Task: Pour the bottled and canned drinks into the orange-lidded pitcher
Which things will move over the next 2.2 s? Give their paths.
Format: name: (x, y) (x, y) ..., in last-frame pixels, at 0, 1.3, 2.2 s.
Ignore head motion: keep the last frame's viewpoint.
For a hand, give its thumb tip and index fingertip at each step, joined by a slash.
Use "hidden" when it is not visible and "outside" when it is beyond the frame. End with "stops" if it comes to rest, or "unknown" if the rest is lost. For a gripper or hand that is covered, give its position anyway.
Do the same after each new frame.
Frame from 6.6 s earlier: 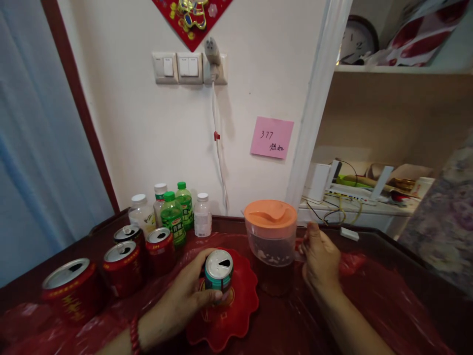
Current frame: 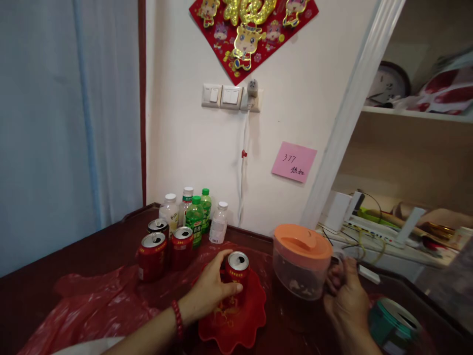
clear pitcher with orange lid: (302, 262) (304, 284) (299, 287)
red drink can with gold lettering: (236, 273) (246, 285) (247, 288)
left hand: (241, 287)/(237, 252) (249, 315)/(248, 269) (252, 319)/(252, 271)
right hand: (347, 256)/(339, 270) (341, 254)/(344, 265) (337, 252)/(344, 266)

